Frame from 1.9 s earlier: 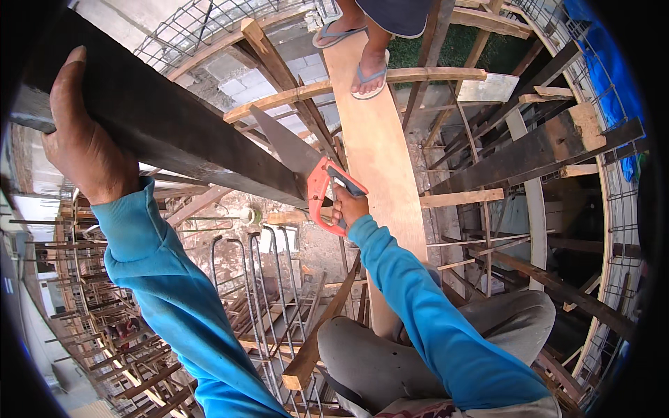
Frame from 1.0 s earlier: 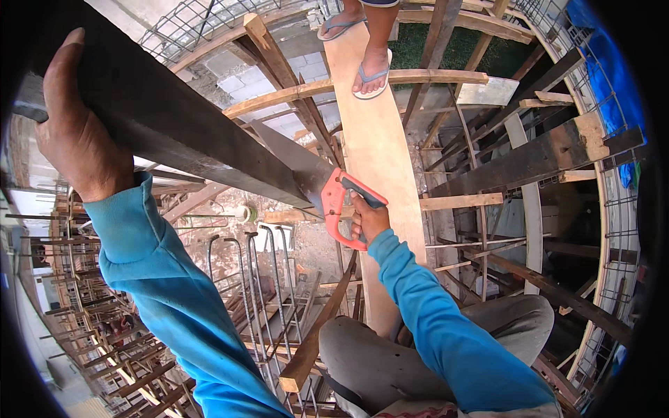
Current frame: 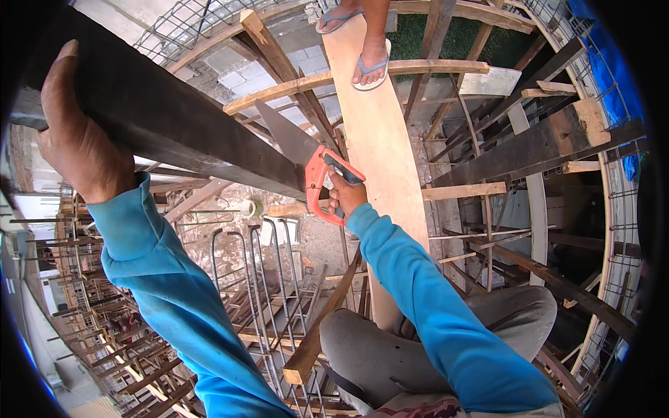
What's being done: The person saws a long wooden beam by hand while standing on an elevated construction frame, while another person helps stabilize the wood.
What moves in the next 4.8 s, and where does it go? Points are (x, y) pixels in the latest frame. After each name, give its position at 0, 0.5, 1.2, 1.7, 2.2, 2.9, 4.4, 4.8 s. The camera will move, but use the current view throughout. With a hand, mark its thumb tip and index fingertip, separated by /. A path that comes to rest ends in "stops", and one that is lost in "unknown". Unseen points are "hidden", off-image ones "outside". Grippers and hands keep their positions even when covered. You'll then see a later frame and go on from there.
hand saw with orange handle: (309, 159) (313, 165) (376, 252) (371, 237) (361, 225) (321, 173) (337, 198) (308, 158)
left hand: (58, 72)/(69, 45) (62, 73)/(66, 43) (66, 72)/(74, 43) (71, 60)/(80, 44) (86, 51)/(87, 47) (83, 43)/(77, 43) (64, 67)/(71, 51) (62, 70)/(68, 42)
right hand: (336, 185)/(339, 197) (349, 188)/(356, 202) (403, 261)/(407, 278) (400, 250)/(402, 266) (397, 244)/(395, 250) (357, 197)/(359, 208) (375, 234)/(379, 245) (342, 187)/(346, 199)

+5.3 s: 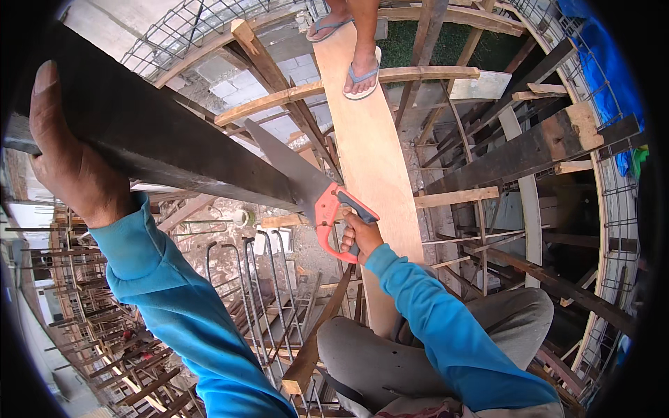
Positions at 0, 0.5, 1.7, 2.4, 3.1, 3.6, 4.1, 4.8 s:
hand saw with orange handle: (315, 188) (311, 183) (324, 206) (333, 197) (376, 242) (369, 233) (359, 232) (330, 201)
right hand: (347, 221)/(351, 231) (344, 210)/(348, 220) (371, 226)/(376, 236) (374, 211)/(386, 229) (409, 260)/(421, 276) (404, 249)/(416, 269) (397, 247)/(407, 266) (364, 222)/(374, 236)

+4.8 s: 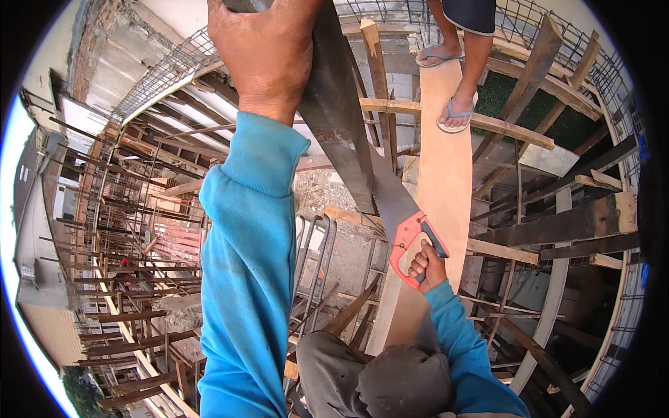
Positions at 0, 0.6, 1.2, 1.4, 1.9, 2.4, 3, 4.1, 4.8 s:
hand saw with orange handle: (400, 212) (406, 222) (433, 274) (405, 209) (389, 182) (391, 183) (391, 188) (411, 239) (404, 233)
right hand: (423, 242)/(427, 258) (431, 252)/(431, 262) (460, 302)/(462, 316) (431, 231)/(436, 246) (412, 202)/(412, 215) (412, 204)/(416, 216) (415, 215)/(419, 230) (438, 277)/(440, 291) (425, 266)/(428, 283)

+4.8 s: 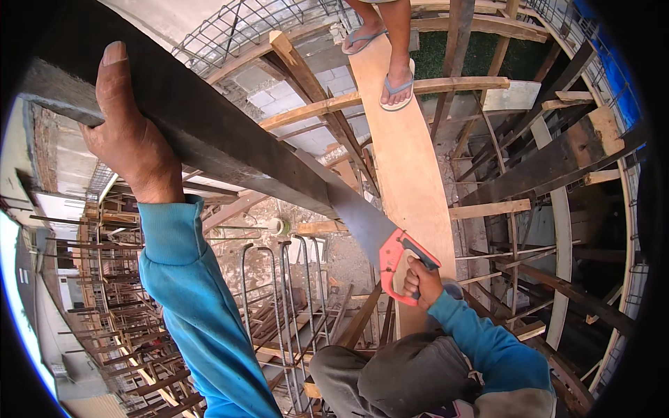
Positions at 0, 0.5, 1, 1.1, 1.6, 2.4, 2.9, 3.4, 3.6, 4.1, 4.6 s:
hand saw with orange handle: (374, 230) (375, 234) (377, 242) (341, 184) (347, 194) (393, 260) (399, 267) (398, 264) (343, 185) (346, 192) (351, 207)
left hand: (121, 58)/(120, 55) (107, 69)/(112, 45) (106, 66)/(110, 44) (113, 62)/(116, 49) (104, 65)/(110, 36) (101, 77)/(109, 47) (107, 67)/(115, 48) (109, 68)/(115, 46) (110, 60)/(115, 43) (108, 65)/(114, 47) (102, 71)/(110, 50)
right hand: (407, 255)/(415, 271) (406, 257)/(411, 270) (407, 267)/(415, 283) (369, 213)/(376, 228) (379, 226)/(384, 244) (429, 284)/(435, 301) (428, 290)/(433, 305) (429, 287)/(434, 304) (367, 214)/(372, 231) (371, 222)/(377, 239) (387, 246)/(390, 261)

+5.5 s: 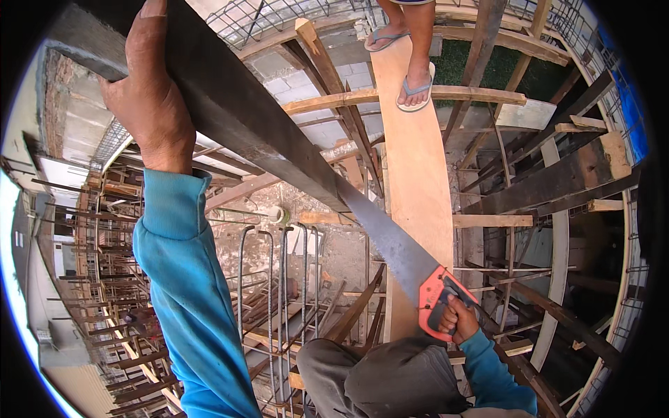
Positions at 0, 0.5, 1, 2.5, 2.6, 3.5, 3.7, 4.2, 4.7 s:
hand saw with orange handle: (412, 262) (422, 270) (420, 260) (430, 254) (424, 238) (443, 272) (471, 266) (396, 213) (394, 224)
left hand: (143, 19)/(149, 8) (138, 30)/(144, 9) (141, 25)/(147, 15) outside/(161, 1) outside/(149, 2) (155, 13)/(140, 10) (143, 24)/(147, 15) (125, 33)/(133, 15) (109, 48)/(120, 21)
right hand: (443, 285)/(449, 302) (460, 294)/(466, 309) (460, 288)/(461, 297) (482, 282)/(487, 296) (474, 264)/(478, 277) (498, 309)/(499, 328) (510, 302)/(509, 323) (443, 238)/(447, 256) (437, 253)/(442, 270)

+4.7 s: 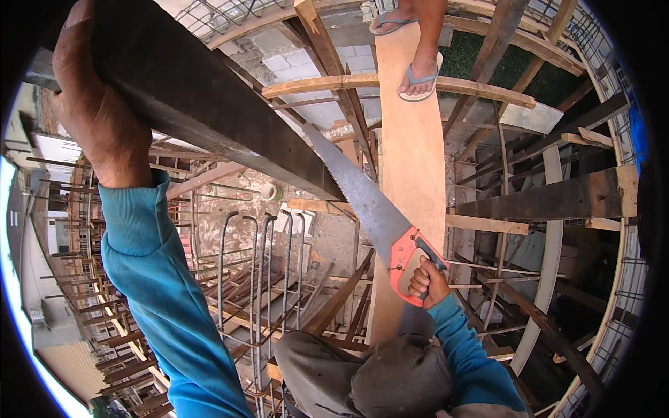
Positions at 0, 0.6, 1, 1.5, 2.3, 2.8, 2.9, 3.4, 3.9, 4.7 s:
hand saw with orange handle: (383, 220) (349, 180) (384, 221) (380, 214) (381, 217) (385, 225) (402, 246) (406, 239) (409, 252) (370, 204)
right hand: (426, 256)/(428, 273) (382, 193)/(391, 211) (425, 247)/(430, 262) (421, 241)/(425, 256) (425, 248)/(432, 263) (428, 257)/(434, 272) (445, 274)/(449, 290) (451, 263)/(456, 278) (454, 282)/(457, 298) (418, 242)/(423, 258)

